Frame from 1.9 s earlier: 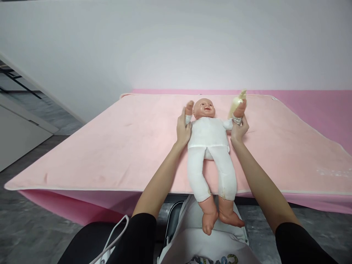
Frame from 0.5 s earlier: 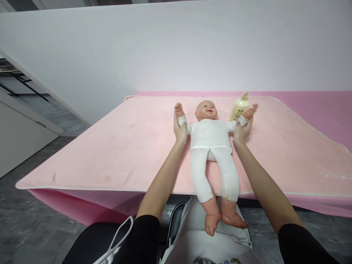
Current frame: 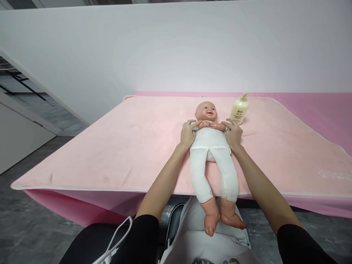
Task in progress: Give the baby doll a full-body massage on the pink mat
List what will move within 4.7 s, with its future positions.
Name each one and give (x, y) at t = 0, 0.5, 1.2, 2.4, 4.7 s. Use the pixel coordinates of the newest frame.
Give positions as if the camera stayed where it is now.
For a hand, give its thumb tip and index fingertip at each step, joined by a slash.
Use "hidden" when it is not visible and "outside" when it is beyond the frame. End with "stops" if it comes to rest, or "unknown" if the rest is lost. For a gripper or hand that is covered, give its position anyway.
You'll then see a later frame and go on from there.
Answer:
right hand: (229, 130)/(220, 123) (242, 122)/(245, 123) (241, 123)/(241, 122) (239, 123)/(238, 122) unknown

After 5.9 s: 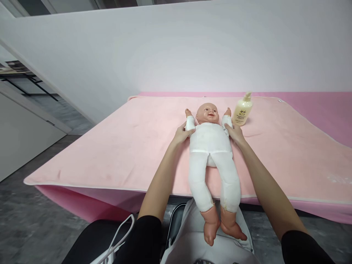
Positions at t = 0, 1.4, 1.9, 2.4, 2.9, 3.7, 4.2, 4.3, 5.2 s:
left hand: (194, 130)/(192, 123) (193, 137)/(192, 135) (191, 131)/(196, 125) (190, 125)/(189, 124) (194, 127)/(192, 129) (191, 128)/(189, 130) (194, 136)/(193, 135) (193, 134)/(194, 132) unknown

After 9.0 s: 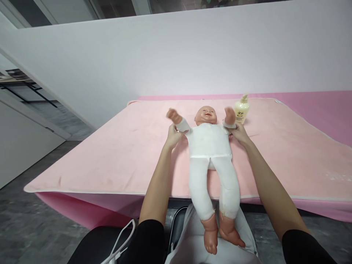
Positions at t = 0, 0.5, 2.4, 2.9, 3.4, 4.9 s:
left hand: (189, 131)/(185, 126) (191, 136)/(192, 137) (196, 131)/(193, 128) (195, 131)/(193, 134) (191, 131)/(191, 129) (195, 128)/(192, 134)

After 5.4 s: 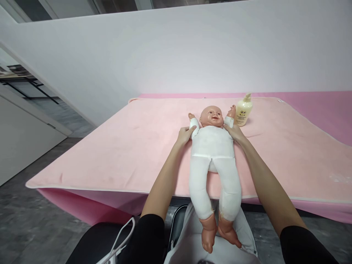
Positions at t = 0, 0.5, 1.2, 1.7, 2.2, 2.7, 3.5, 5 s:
baby doll with white cloth body: (212, 150) (213, 152) (214, 151) (210, 144) (210, 146) (210, 146) (210, 145) (214, 142)
left hand: (197, 126)/(193, 134) (199, 127)/(195, 135) (195, 131)/(196, 130) (187, 123)/(183, 121) (186, 133)/(189, 135) (188, 134)/(193, 135) (191, 135)/(192, 131) (183, 134)/(186, 125)
right hand: (222, 125)/(224, 124) (227, 123)/(225, 126) (225, 127)/(226, 125) (236, 118)/(239, 112) unknown

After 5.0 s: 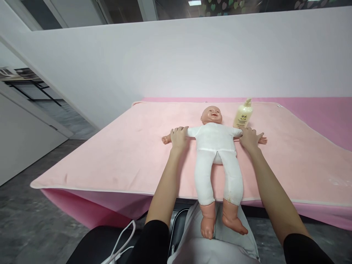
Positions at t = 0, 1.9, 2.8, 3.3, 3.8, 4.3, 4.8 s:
left hand: (186, 136)/(188, 128) (201, 154)/(199, 141) (204, 146)/(205, 133) (185, 198)/(181, 181) (198, 160)/(190, 146) (202, 182)/(195, 165) (208, 145)/(205, 131)
right hand: (244, 136)/(240, 130) (247, 121)/(245, 128) (221, 136)/(215, 126) (244, 125)/(258, 122) (229, 129)/(233, 112) (239, 127)/(252, 116) (219, 136)/(213, 122)

